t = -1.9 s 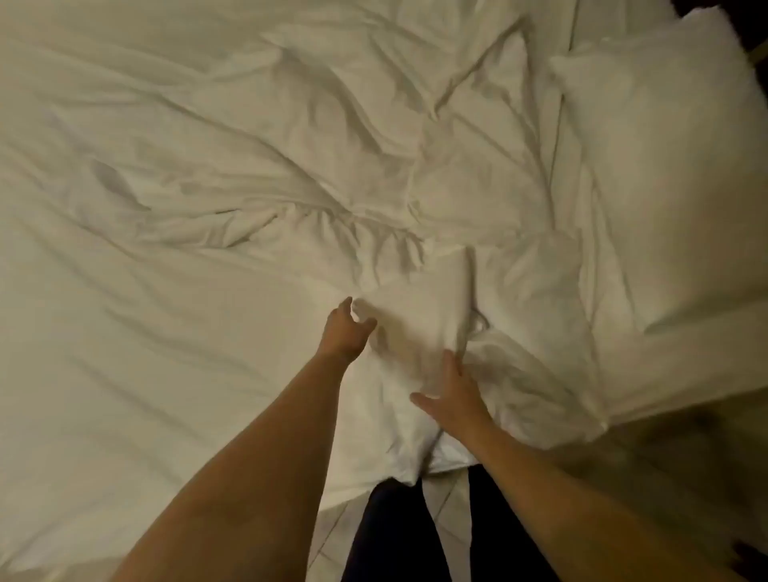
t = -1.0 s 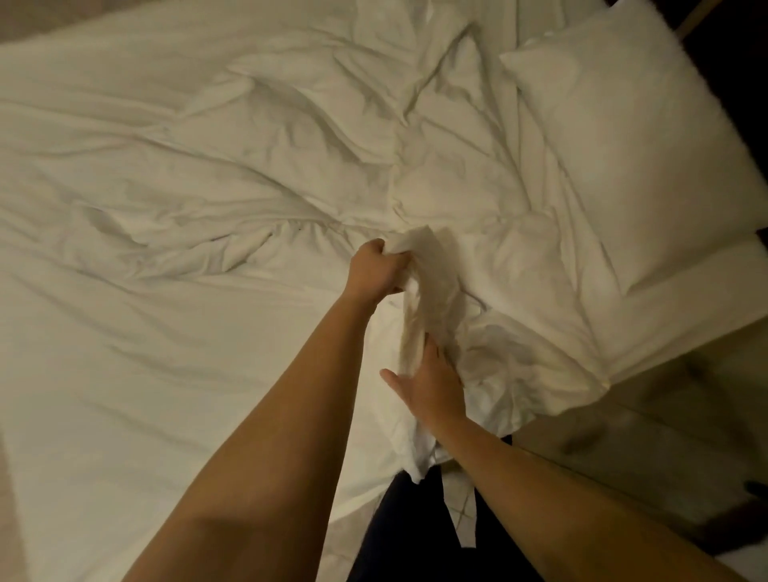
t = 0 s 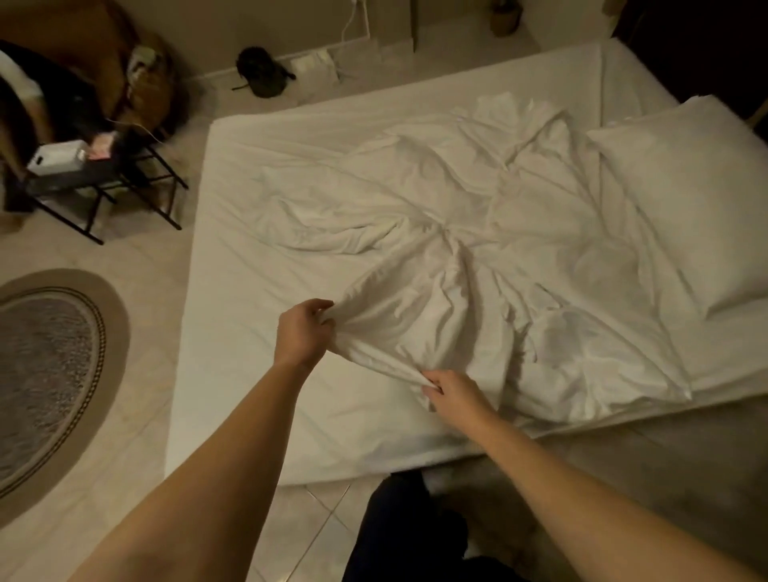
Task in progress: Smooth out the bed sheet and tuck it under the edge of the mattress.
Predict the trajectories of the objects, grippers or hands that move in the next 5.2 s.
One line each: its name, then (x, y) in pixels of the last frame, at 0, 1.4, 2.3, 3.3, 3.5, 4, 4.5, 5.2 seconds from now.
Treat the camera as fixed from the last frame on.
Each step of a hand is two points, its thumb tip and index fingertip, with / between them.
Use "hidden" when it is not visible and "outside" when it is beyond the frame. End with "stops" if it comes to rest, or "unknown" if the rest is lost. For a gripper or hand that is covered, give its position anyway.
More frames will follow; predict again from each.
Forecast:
white bed sheet: (474, 222) (365, 253) (411, 257) stops
left hand: (326, 322)/(333, 304) (109, 450)/(116, 437) (135, 455)/(137, 423) (349, 387)/(345, 351) (397, 371)/(392, 338) (501, 327)/(493, 306) (558, 296)/(542, 280) (596, 256)/(569, 244)
right hand: (424, 385)/(413, 379) (199, 456)/(200, 449) (219, 445)/(237, 421) (483, 426)/(505, 390) (542, 423)/(568, 390) (634, 378)/(658, 359) (676, 335)/(689, 325) (659, 255)/(660, 247)

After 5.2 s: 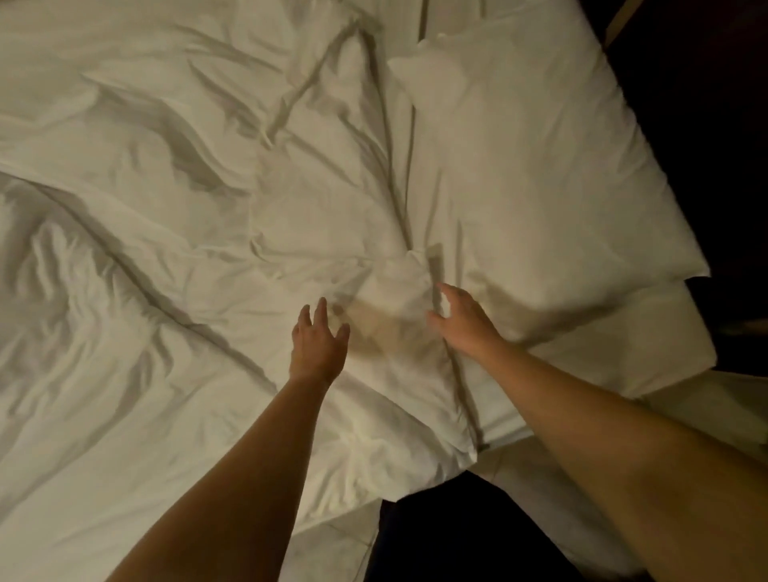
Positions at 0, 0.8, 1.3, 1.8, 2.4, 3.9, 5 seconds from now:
white bed sheet: (156, 276) (192, 272) (241, 259) (418, 226) (467, 221) (428, 174) (428, 174)
white pillow: (552, 168) (552, 168) (552, 168) (552, 168) (552, 168) (552, 168) (563, 135)
left hand: (346, 324)/(319, 299) (319, 270)/(314, 280) (458, 182)/(429, 201) (707, 193)/(690, 203) (703, 231)/(695, 229) (598, 138)/(516, 149) (570, 143)/(520, 133)
right hand: (429, 313)/(443, 287) (414, 276)/(420, 273) (590, 266)/(595, 271) outside (754, 360)/(757, 359) (602, 101)/(626, 64) (582, 102)/(600, 67)

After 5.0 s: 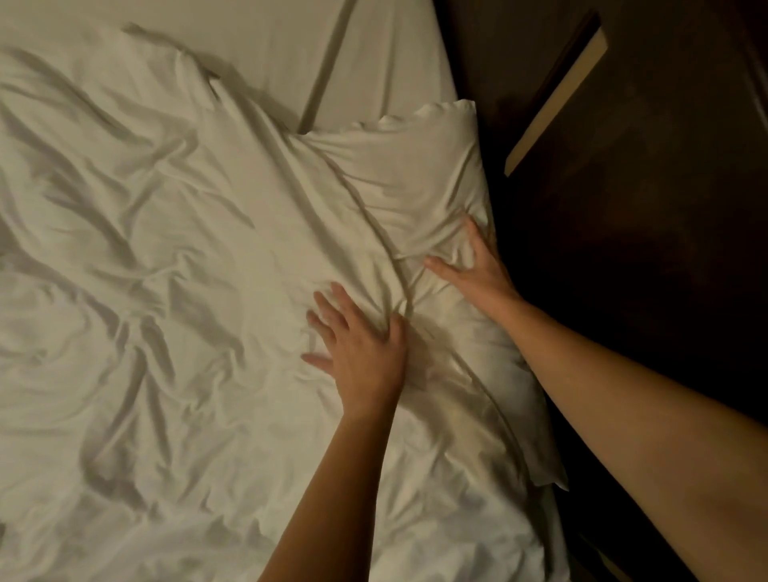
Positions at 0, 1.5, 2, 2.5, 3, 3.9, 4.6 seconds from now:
white pillow: (438, 270) (440, 262) (496, 7) outside (84, 338) (102, 375) (120, 332)
left hand: (393, 314)/(336, 287) (407, 201)/(418, 204) unknown
right hand: (425, 260)/(465, 215) (476, 216)/(488, 199) outside unknown

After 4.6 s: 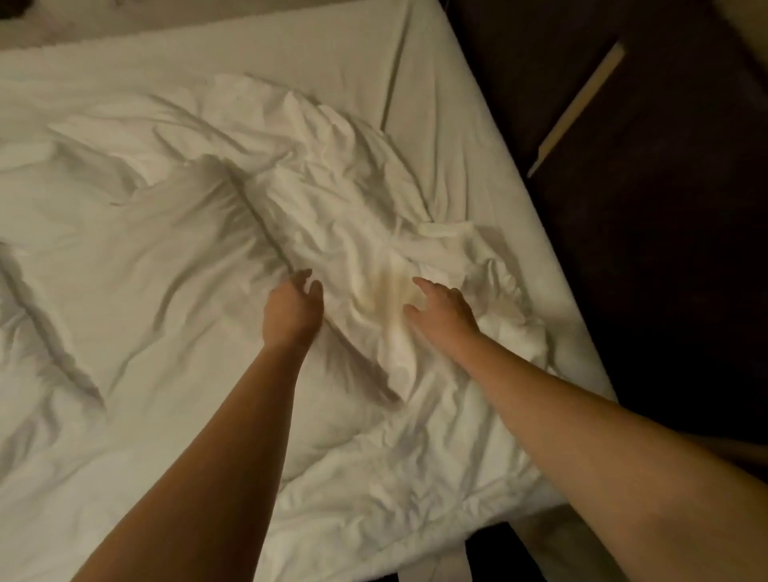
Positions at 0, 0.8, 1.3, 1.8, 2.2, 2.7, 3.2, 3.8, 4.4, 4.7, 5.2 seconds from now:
white bed sheet: (156, 438) (396, 238) (452, 237) (454, 258) (424, 285) (133, 379) stops
left hand: (316, 281)/(311, 272) (495, 250)/(460, 255) (557, 216)/(542, 225) (561, 252)/(550, 258) (569, 285)/(551, 256) (547, 303)/(520, 273) (468, 395)/(417, 349) outside outside outside outside
right hand: (408, 304)/(417, 277) (562, 381)/(566, 365) (656, 421)/(654, 411) (670, 449)/(664, 442) (632, 425)/(642, 413) (622, 414)/(634, 387) (625, 423)/(627, 381) (468, 573)/(471, 478) outside/(161, 507) outside outside

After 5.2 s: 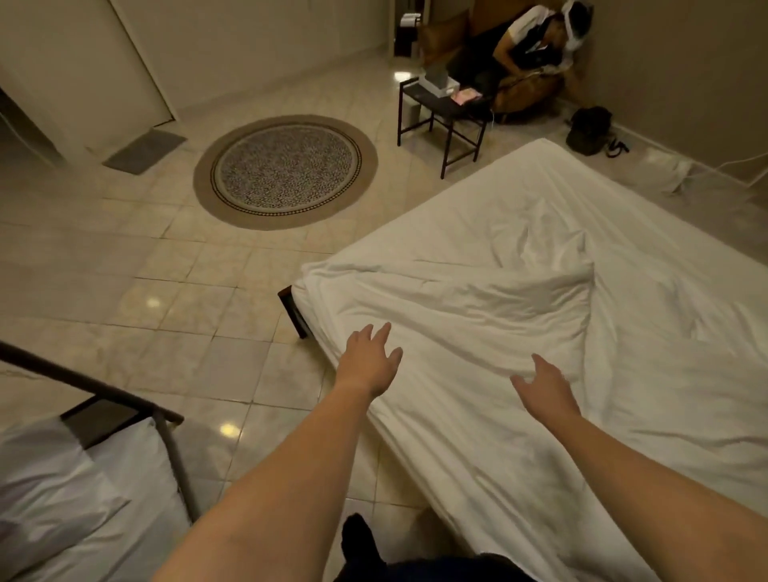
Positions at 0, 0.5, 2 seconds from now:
left hand: (398, 346)/(384, 321) (317, 270)/(314, 253) (300, 127)/(317, 126)
right hand: (514, 376)/(536, 359) (415, 306)/(441, 298) (331, 195)/(351, 212)

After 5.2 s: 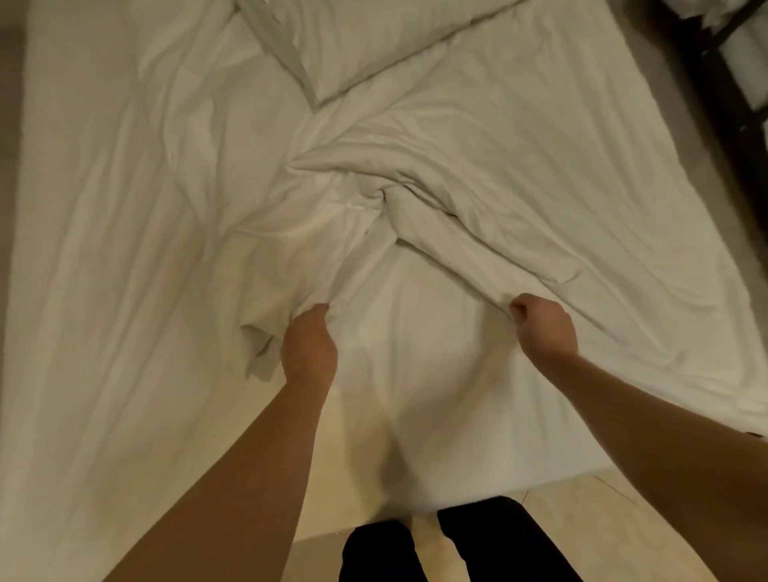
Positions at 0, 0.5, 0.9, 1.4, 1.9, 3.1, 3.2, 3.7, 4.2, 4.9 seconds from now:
white bed sheet: (420, 150) (389, 182) (356, 231) (358, 234) (364, 238) (422, 238) (429, 234) (416, 243) (395, 213) (395, 213)
left hand: (317, 325)/(323, 307) (63, 481)/(80, 487) outside (58, 555)/(63, 553) (321, 489)/(324, 446) (492, 479)/(490, 471) (517, 491)/(517, 491) (540, 507)/(527, 483) (464, 526)/(437, 489) outside
right hand: (520, 311)/(516, 317) (534, 403)/(532, 409) (495, 502)/(491, 510) (509, 516)/(494, 520) (538, 472)/(531, 448) (767, 448)/(723, 427) outside/(766, 437) outside/(754, 450) (697, 486)/(680, 461) (417, 538)/(422, 494)

